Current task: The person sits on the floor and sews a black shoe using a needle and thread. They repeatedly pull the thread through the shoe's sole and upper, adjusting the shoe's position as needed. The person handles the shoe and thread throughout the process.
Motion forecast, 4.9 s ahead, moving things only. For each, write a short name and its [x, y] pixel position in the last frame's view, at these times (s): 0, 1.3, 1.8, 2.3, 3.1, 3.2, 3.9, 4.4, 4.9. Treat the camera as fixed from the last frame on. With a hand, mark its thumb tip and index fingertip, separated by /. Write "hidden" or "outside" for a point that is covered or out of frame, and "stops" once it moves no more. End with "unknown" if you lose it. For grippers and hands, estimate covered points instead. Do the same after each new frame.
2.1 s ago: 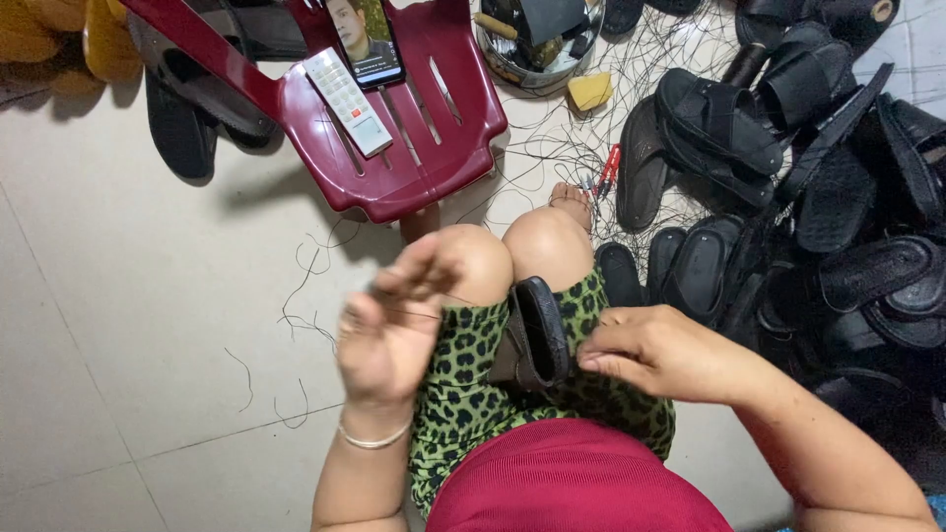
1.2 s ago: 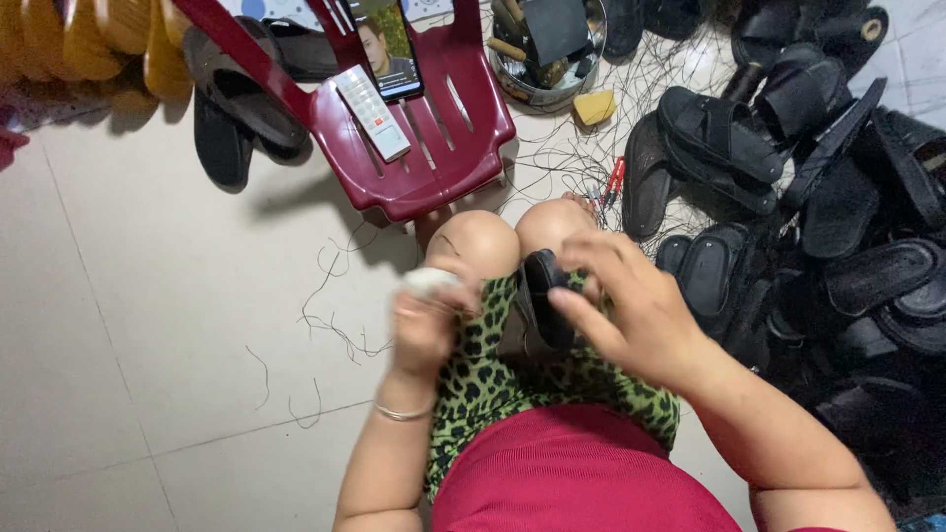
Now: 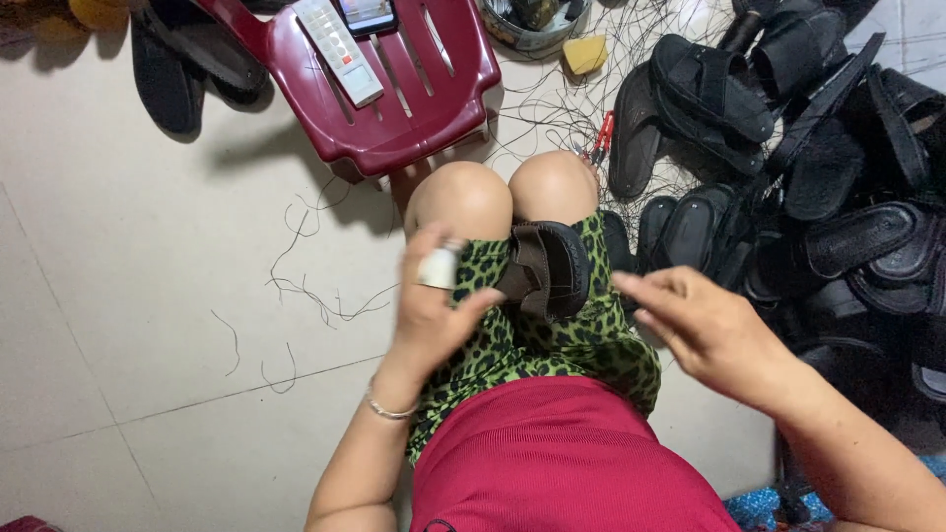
black sandal with brown straps: [544, 270] [553, 255] [553, 259] [553, 255] [566, 247] [564, 250] [562, 263] stops
sewing awl with hooked needle: [627, 303] [589, 273] [590, 282] [589, 274] [606, 291] hidden hidden hidden hidden
black sewing thread: [503, 285] hidden hidden [536, 279] hidden hidden hidden [546, 281] [556, 287]
left hand: [500, 294]/[446, 228] [572, 280]/[565, 287] [556, 290]/[560, 261] [515, 264]/[508, 244] [576, 295]/[587, 267] [569, 281]/[575, 253] [561, 285]/[554, 256] [533, 254]/[528, 240] [537, 271]/[532, 255]
right hand: [644, 323]/[616, 281] [606, 279]/[607, 268] [601, 286]/[587, 259] [624, 292]/[586, 255] [640, 316]/[605, 276] [692, 329]/[636, 287] [597, 325]/[597, 301] [598, 315]/[605, 279] [588, 298]/[592, 310]

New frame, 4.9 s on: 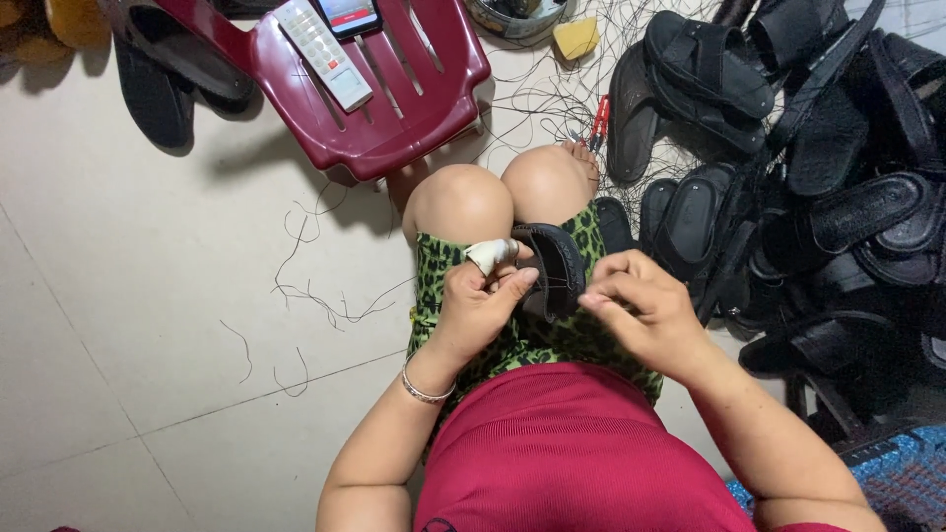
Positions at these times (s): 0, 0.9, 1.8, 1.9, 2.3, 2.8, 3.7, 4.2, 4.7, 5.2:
black sandal with brown straps: [551, 272] [526, 230] [526, 230] [526, 230] [526, 230] [531, 237] [545, 244] [536, 235] [546, 242] [531, 251]
sewing awl with hooked needle: hidden hidden hidden hidden hidden [593, 278] [578, 267] [588, 266] [635, 274] [693, 284]
black sewing thread: [553, 287] [682, 240] [544, 193] [531, 181] [427, 286] [551, 279] hidden hidden hidden [524, 286]
left hand: [533, 272]/[527, 255] [502, 334]/[484, 351] [481, 231]/[504, 214] [573, 286]/[567, 252] [309, 256]/[307, 270] [569, 301]/[538, 217] [581, 294]/[555, 224] [553, 286]/[557, 270] [558, 274]/[553, 230] [520, 260]/[518, 243]
right hand: [585, 296]/[590, 307] [875, 153]/[876, 134] [615, 235]/[603, 270] [599, 260]/[593, 262] [648, 282]/[618, 235] [631, 303]/[590, 270] [591, 267]/[594, 261] [600, 270]/[598, 261] [713, 306]/[650, 250] [660, 306]/[651, 299]

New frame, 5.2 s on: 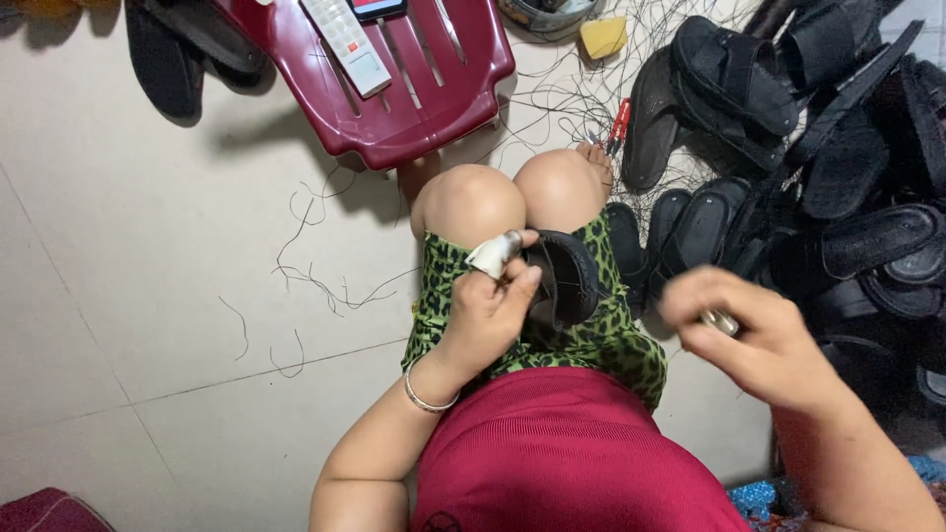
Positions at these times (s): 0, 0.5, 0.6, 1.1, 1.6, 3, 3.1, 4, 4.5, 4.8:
black sandal with brown straps: [562, 278] [570, 288] [571, 281] [558, 284] [572, 274] [564, 265] [567, 263] [548, 233] stops
sewing awl with hooked needle: [715, 319] [732, 293] hidden hidden hidden hidden hidden hidden hidden [686, 276]
black sewing thread: [541, 301] [544, 294] [545, 293] [548, 286] [611, 305] [557, 300] [557, 302] [487, 276] [467, 229] [579, 218]
left hand: [540, 274]/[538, 255] [561, 279]/[556, 244] [580, 301]/[563, 243] [515, 261]/[517, 238] [592, 312]/[571, 285] [547, 284]/[564, 265] [546, 284]/[561, 258] [357, 217]/[416, 218] [378, 179]/[408, 198] [552, 280]/[562, 259]
right hand: [680, 338]/[670, 328] [683, 295]/[676, 286] [634, 308]/[631, 289] [617, 312]/[616, 290] [625, 305]/[621, 311] [574, 316]/[562, 303] [572, 308]/[563, 301] [613, 324]/[598, 326] [660, 214]/[645, 262] [633, 283]/[621, 248]

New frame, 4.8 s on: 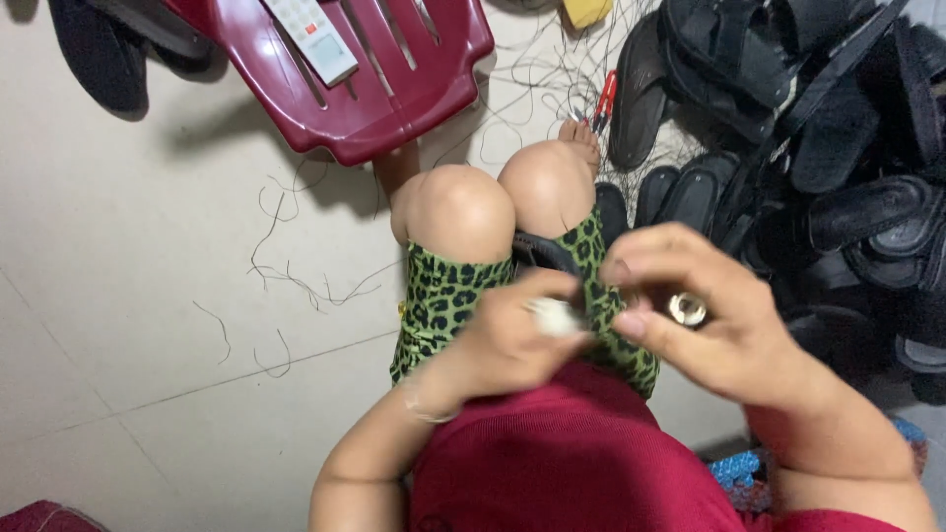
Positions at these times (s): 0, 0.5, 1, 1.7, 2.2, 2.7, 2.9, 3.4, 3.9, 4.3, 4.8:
black sandal with brown straps: [544, 259] [544, 259] [563, 275] [553, 287] [558, 281] [564, 287] [563, 286] [551, 265] [539, 287] stops
sewing awl with hooked needle: [684, 307] [593, 299] [610, 294] [587, 288] [589, 299] [703, 294] hidden hidden hidden hidden hidden
black sewing thread: [568, 236] [501, 293] hidden hidden hidden hidden [588, 300] [561, 306] [570, 300] [479, 299] [555, 203]
left hand: [541, 298]/[550, 274] [390, 235]/[374, 208] [596, 310]/[561, 242] [556, 315]/[549, 294] [561, 308]/[563, 279] [559, 283]/[554, 262] [562, 292]/[564, 263] [551, 308]/[559, 282] [520, 332]/[543, 328] [352, 258]/[409, 272] [417, 243]/[448, 257]
right hand: [628, 314]/[614, 276] [636, 325]/[595, 290] [656, 311]/[608, 281] [604, 290]/[604, 274] [606, 305]/[596, 287] [675, 315]/[648, 264] [612, 310]/[615, 329] [568, 313]/[564, 308] [693, 220]/[684, 201] [606, 338]/[595, 349] [634, 222]/[625, 273]

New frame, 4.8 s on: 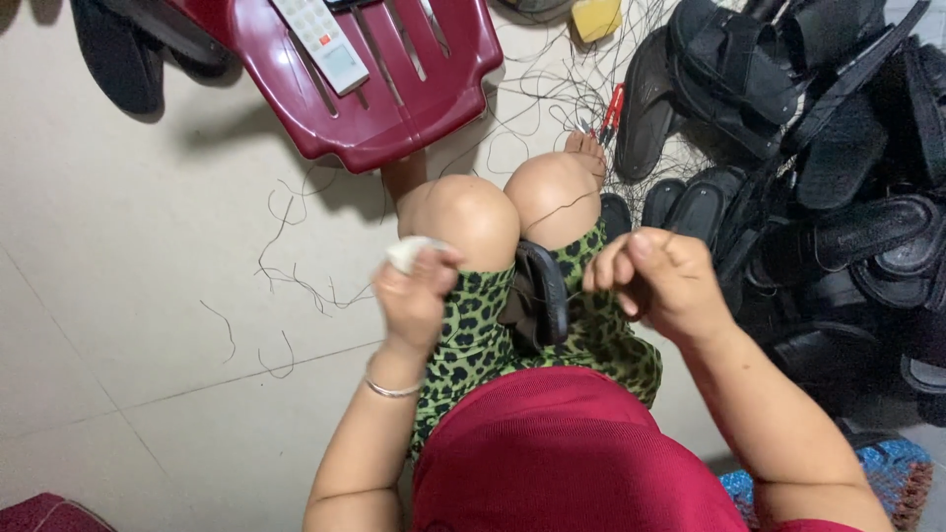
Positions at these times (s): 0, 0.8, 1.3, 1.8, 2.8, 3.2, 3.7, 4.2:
black sandal with brown straps: [534, 294] [534, 294] [554, 285] [565, 274] [554, 296] [558, 292] [573, 293] [570, 297]
sewing awl with hooked needle: hidden [597, 301] [600, 299] [587, 281] [596, 297] [594, 297] [601, 305] [663, 304]
black sewing thread: [559, 211] [505, 294] [554, 302] hidden hidden hidden hidden [609, 304]
left hand: [421, 247]/[451, 262] [401, 247]/[388, 230] [581, 323]/[549, 253] [596, 308]/[556, 252] [529, 289]/[527, 275] [548, 339]/[561, 333] [570, 317]/[573, 275] [570, 295]/[559, 284]
right hand: [636, 233]/[626, 282] [643, 322]/[598, 290] [645, 319]/[597, 288] [628, 295]/[612, 279] [610, 318]/[598, 286] [606, 317]/[595, 284] [633, 324]/[608, 296] [639, 316]/[638, 327]

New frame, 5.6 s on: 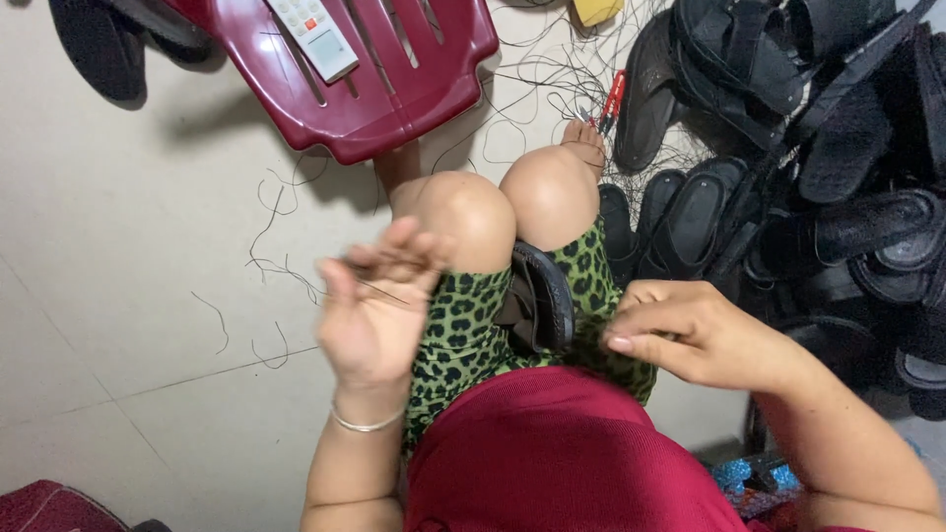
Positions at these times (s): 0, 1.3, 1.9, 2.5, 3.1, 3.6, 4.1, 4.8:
black sandal with brown straps: [535, 299] [542, 267] [555, 281] [552, 252] [545, 252] [544, 247] [539, 250] [541, 261]
sewing awl with hooked needle: hidden hidden [623, 326] [656, 331] [605, 322] [610, 325] [644, 332] [695, 342]
black sewing thread: [406, 300] [518, 313] [574, 338] hidden hidden hidden [601, 340] [564, 324]
left hand: [336, 261]/[378, 257] [371, 291]/[404, 310] [547, 347]/[507, 282] [605, 344]/[587, 272] [581, 336]/[575, 337] [585, 337]/[594, 306] [571, 317]/[581, 289] [541, 297]/[553, 283]
right hand: [616, 345]/[603, 345] [600, 310]/[585, 284] [651, 356]/[623, 319] [665, 358]/[622, 318] [628, 329]/[621, 316] [646, 347]/[621, 323] [638, 363]/[644, 379] [664, 344]/[653, 335]

